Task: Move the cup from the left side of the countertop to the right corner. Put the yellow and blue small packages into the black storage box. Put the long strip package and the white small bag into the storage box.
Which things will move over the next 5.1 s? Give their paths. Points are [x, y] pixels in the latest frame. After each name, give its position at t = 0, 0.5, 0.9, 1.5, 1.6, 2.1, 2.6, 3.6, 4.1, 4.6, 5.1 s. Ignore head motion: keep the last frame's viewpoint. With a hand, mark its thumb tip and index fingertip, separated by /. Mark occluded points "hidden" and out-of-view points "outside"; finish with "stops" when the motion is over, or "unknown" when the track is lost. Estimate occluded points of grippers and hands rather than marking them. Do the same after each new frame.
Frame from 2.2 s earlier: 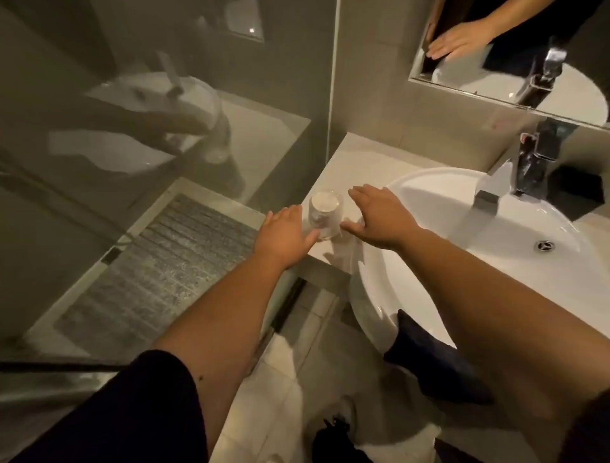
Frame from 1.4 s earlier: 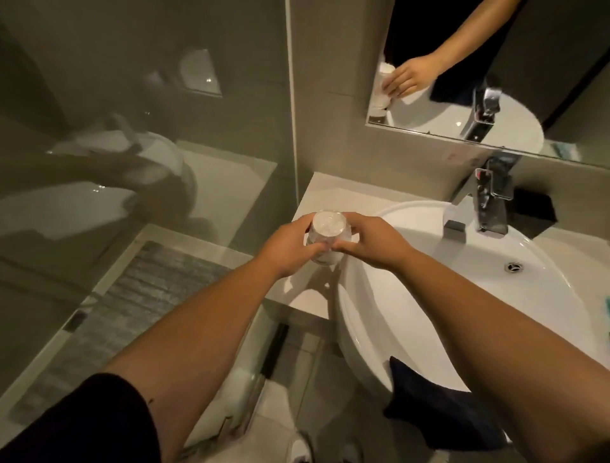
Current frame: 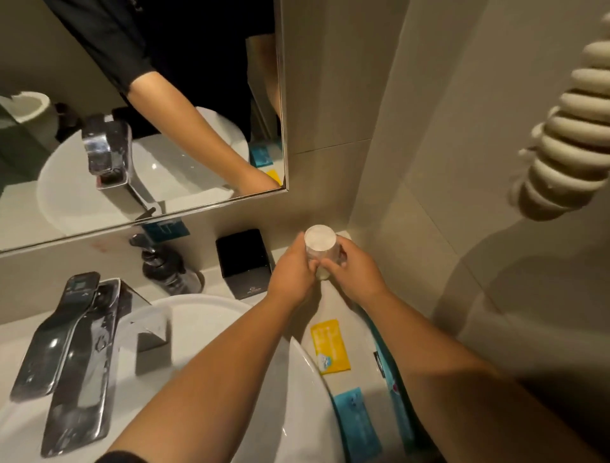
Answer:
small yellow packet: [330, 346] [330, 346] [334, 349] [346, 319] [345, 309] [323, 288] hidden hidden [239, 246] [229, 250] [229, 250]
small blue packet: [356, 423] [356, 423] [349, 413] [356, 350] [350, 341] [318, 321] [240, 249] [246, 257] [247, 260] [236, 263] [236, 263]
long teal strip package: [393, 387] [393, 387] [393, 387] [393, 387] [393, 387] [393, 387] hidden hidden hidden [384, 346] [388, 355]
left hand: [316, 260]/[315, 235] [310, 277]/[307, 262] [322, 338]/[317, 327] [334, 317]/[339, 312] [332, 311]/[339, 312] [304, 299]/[312, 293] [212, 230]/[214, 230] [222, 242]/[224, 245] [218, 246]/[202, 243] [249, 311]/[219, 279] [248, 311]/[221, 278]
right hand: [319, 262]/[325, 240] [338, 285]/[348, 263] [347, 433]/[366, 411] [363, 350]/[368, 329] [361, 340]/[367, 317] [328, 305]/[331, 278] [243, 223]/[240, 226] [251, 245]/[257, 237] [246, 235]/[256, 236] [390, 366]/[389, 358] [390, 366]/[398, 353]

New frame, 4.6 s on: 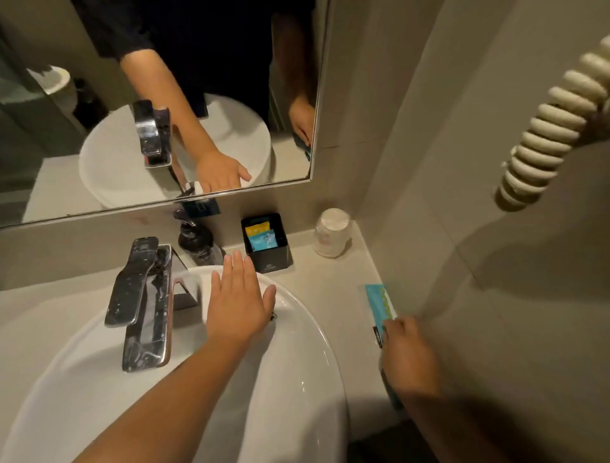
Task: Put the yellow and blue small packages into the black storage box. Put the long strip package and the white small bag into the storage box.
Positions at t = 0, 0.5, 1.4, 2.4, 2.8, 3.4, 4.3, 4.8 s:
long teal strip package: [383, 320] [386, 326] [256, 214] [246, 213] stops
white sachet with black label: [377, 336] [377, 336] hidden [381, 335] [381, 336] [345, 257] [264, 220] [262, 219]
left hand: [270, 283]/[244, 254] [269, 283]/[246, 253] [267, 292]/[246, 270] [266, 284]/[245, 257] [267, 285]/[245, 256] [259, 283]/[254, 268] [252, 239]/[259, 245] [250, 244]/[242, 236]
right hand: [387, 338]/[387, 332] [387, 339]/[394, 328] [264, 222]/[263, 230] [391, 344]/[390, 339] [387, 346]/[393, 345] [342, 265]/[347, 281] [268, 235]/[275, 246] [272, 230]/[281, 215]

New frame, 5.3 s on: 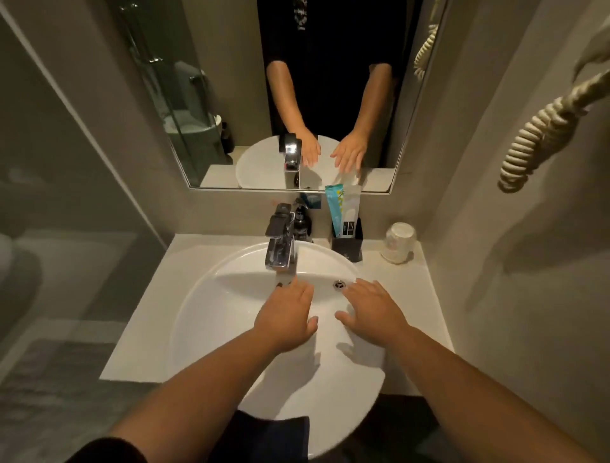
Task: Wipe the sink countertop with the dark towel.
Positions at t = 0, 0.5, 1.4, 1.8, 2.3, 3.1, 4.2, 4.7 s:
dark navy towel: [265, 438] outside outside [135, 462] [108, 260] [176, 270] [147, 233] [220, 252]
left hand: [319, 314]/[312, 283] [253, 439]/[254, 396] outside [122, 460]/[148, 432] [106, 264]/[107, 263] [173, 278]/[180, 262] [146, 244]/[151, 244] [215, 259]/[230, 247]
right hand: [335, 311]/[340, 288] [271, 451]/[284, 396] outside/[251, 434] [108, 414]/[119, 406] [234, 288]/[244, 267] [245, 293]/[250, 263] [239, 295]/[244, 260] [238, 294]/[251, 267]

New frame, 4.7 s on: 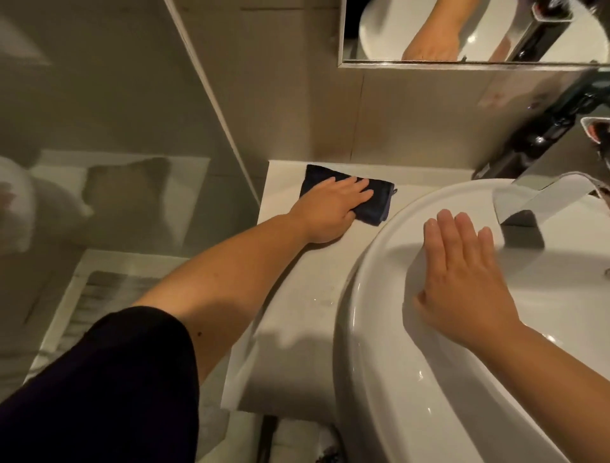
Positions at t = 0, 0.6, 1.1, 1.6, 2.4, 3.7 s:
dark navy towel: [351, 194] [299, 343] outside hidden hidden outside
left hand: [350, 207]/[369, 186] [314, 369]/[330, 333] outside unknown
right hand: [429, 281]/[436, 228] [430, 310]/[443, 245] outside unknown

